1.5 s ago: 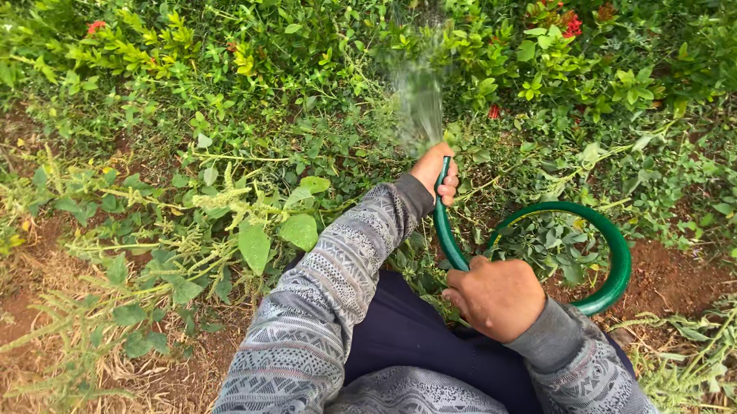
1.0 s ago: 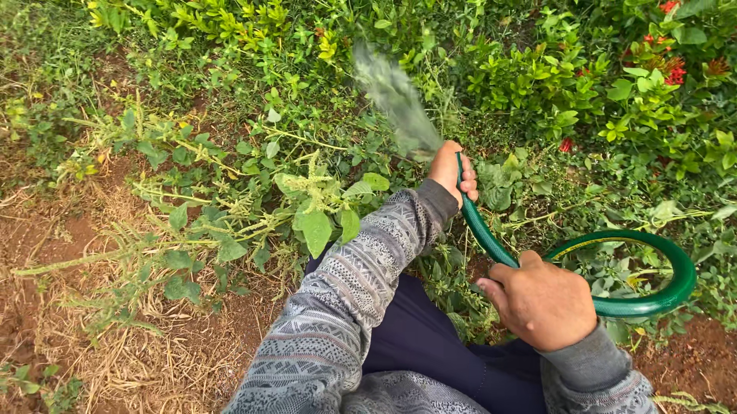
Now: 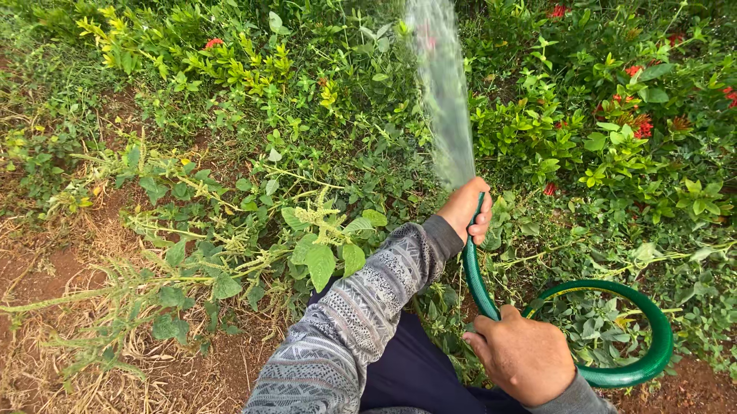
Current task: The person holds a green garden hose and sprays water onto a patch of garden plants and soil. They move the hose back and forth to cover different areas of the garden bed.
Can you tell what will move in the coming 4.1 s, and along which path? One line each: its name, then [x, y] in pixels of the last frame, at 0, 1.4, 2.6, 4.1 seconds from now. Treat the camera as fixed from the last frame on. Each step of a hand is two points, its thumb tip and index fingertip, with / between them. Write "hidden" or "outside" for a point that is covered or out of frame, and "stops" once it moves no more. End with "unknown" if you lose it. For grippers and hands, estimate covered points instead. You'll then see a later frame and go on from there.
green garden hose: [480, 294] outside outside outside
left hand: [486, 188]/[482, 206] [505, 289]/[509, 313] outside outside
right hand: [467, 338]/[476, 330] outside outside outside

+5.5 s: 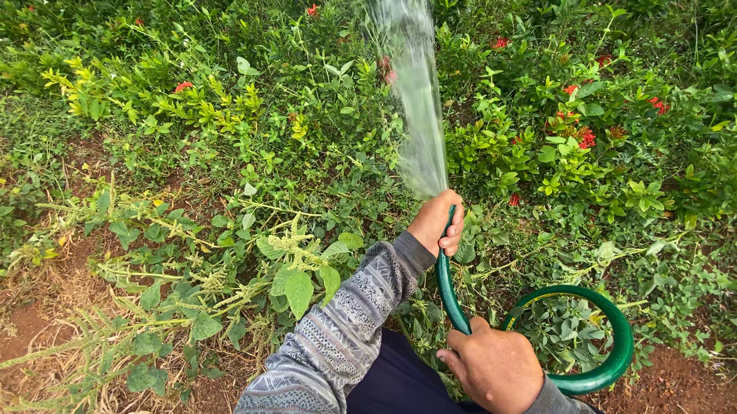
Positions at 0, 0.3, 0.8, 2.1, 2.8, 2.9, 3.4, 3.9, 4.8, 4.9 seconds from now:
green garden hose: [454, 308] [455, 314] [463, 317] [425, 391] [444, 405] [455, 412] outside outside outside outside
left hand: [458, 203]/[453, 218] [461, 206]/[456, 222] [453, 206]/[450, 221] [457, 282]/[447, 299] [471, 288]/[463, 310] [483, 293]/[475, 316] [510, 310]/[499, 331] [518, 309]/[509, 330] [578, 326]/[563, 342] [587, 330]/[572, 347]
right hand: [442, 359]/[455, 346] [445, 363]/[457, 350] [451, 364]/[462, 351] outside outside outside outside outside outside outside

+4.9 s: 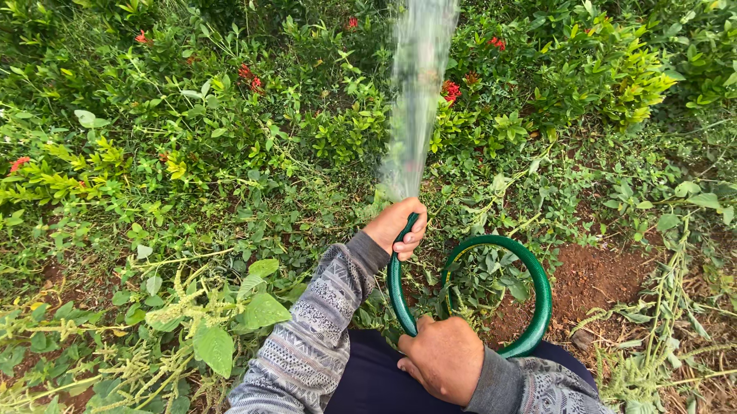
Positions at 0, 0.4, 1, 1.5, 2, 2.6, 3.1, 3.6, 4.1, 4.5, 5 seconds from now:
green garden hose: [402, 313] [429, 322] [448, 327] [448, 333] [443, 333] [443, 323] [429, 319] [408, 310] [390, 285] [373, 287] [365, 310]
left hand: [420, 210]/[411, 227] [454, 226]/[443, 241] [472, 226]/[463, 243] [465, 225]/[457, 244] [459, 226]/[451, 245] [435, 211]/[434, 232] [413, 207]/[413, 226] [378, 205]/[380, 221] [333, 205]/[338, 220] [310, 212]/[314, 225] [304, 227]/[310, 241]
right hand: [400, 372]/[414, 353] [430, 385]/[444, 369] [449, 386]/[461, 372] [450, 394]/[463, 379] [444, 395]/[456, 378] [446, 381]/[452, 364] [431, 375]/[439, 359] [409, 358]/[415, 343] [402, 320]/[409, 307] [389, 323]/[395, 308] [377, 351]/[380, 332]

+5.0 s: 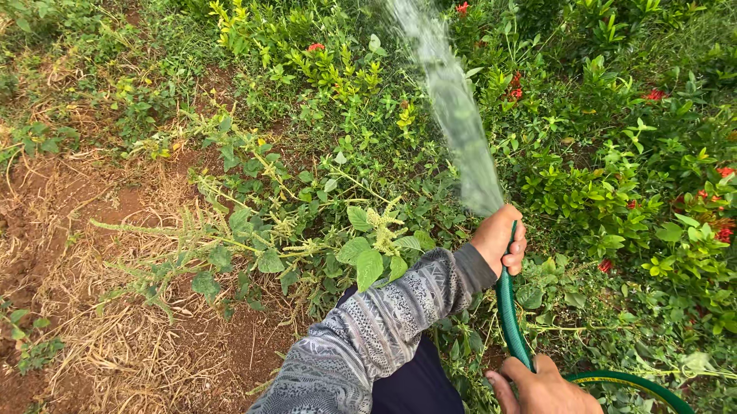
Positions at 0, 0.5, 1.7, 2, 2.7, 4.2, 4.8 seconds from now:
green garden hose: [512, 335] [493, 361] [447, 361] [445, 364] [450, 345] [439, 324] [434, 329]
left hand: [518, 217]/[515, 233] [517, 244]/[509, 262] [515, 275]/[498, 285] [515, 278]/[498, 287] [499, 238]/[489, 255] [453, 210]/[447, 223] [437, 210]/[433, 225]
right hand: [491, 379]/[504, 366] [471, 412]/[485, 402] [415, 409]/[434, 402] [412, 412]/[433, 405] [420, 386]/[437, 380] [419, 369]/[434, 359] [410, 373]/[425, 362]

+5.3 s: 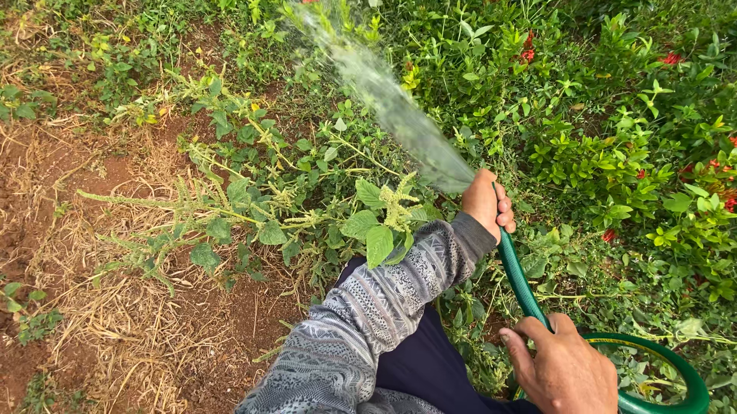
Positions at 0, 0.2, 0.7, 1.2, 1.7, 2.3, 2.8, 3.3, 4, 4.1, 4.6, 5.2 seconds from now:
green garden hose: [523, 292] [520, 303] [542, 341] [523, 373] outside outside outside outside outside outside outside outside
left hand: [492, 176]/[496, 192] [502, 189]/[503, 205] [554, 227]/[550, 244] [594, 278]/[575, 294] [642, 397]/[615, 402] outside outside outside [627, 403]/[602, 413] [627, 412]/outside outside outside
right hand: [504, 337]/[519, 330] [501, 347]/[516, 342] [523, 382]/[539, 383] outside outside outside outside outside outside outside outside outside

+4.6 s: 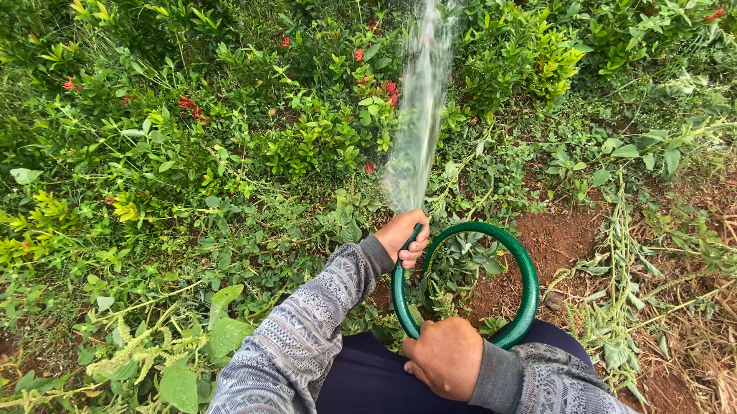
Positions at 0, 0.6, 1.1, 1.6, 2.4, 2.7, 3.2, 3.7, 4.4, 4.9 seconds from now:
green garden hose: [402, 312] [400, 306] [402, 305] [406, 312] [379, 275] [373, 283] [444, 352] outside hidden hidden
left hand: [425, 223]/[416, 236] [422, 219]/[414, 230] [412, 207]/[409, 224] [426, 220]/[420, 235] [385, 195]/[382, 210] [374, 196]/[371, 209] [442, 242]/[442, 258] [428, 135]/[454, 145] unknown
right hand: [409, 377]/[420, 357] [407, 368]/[418, 351] [406, 366]/[416, 346] [415, 380]/[427, 358] [396, 336]/[403, 323] [407, 330]/[405, 330] outside/[466, 377] outside unknown

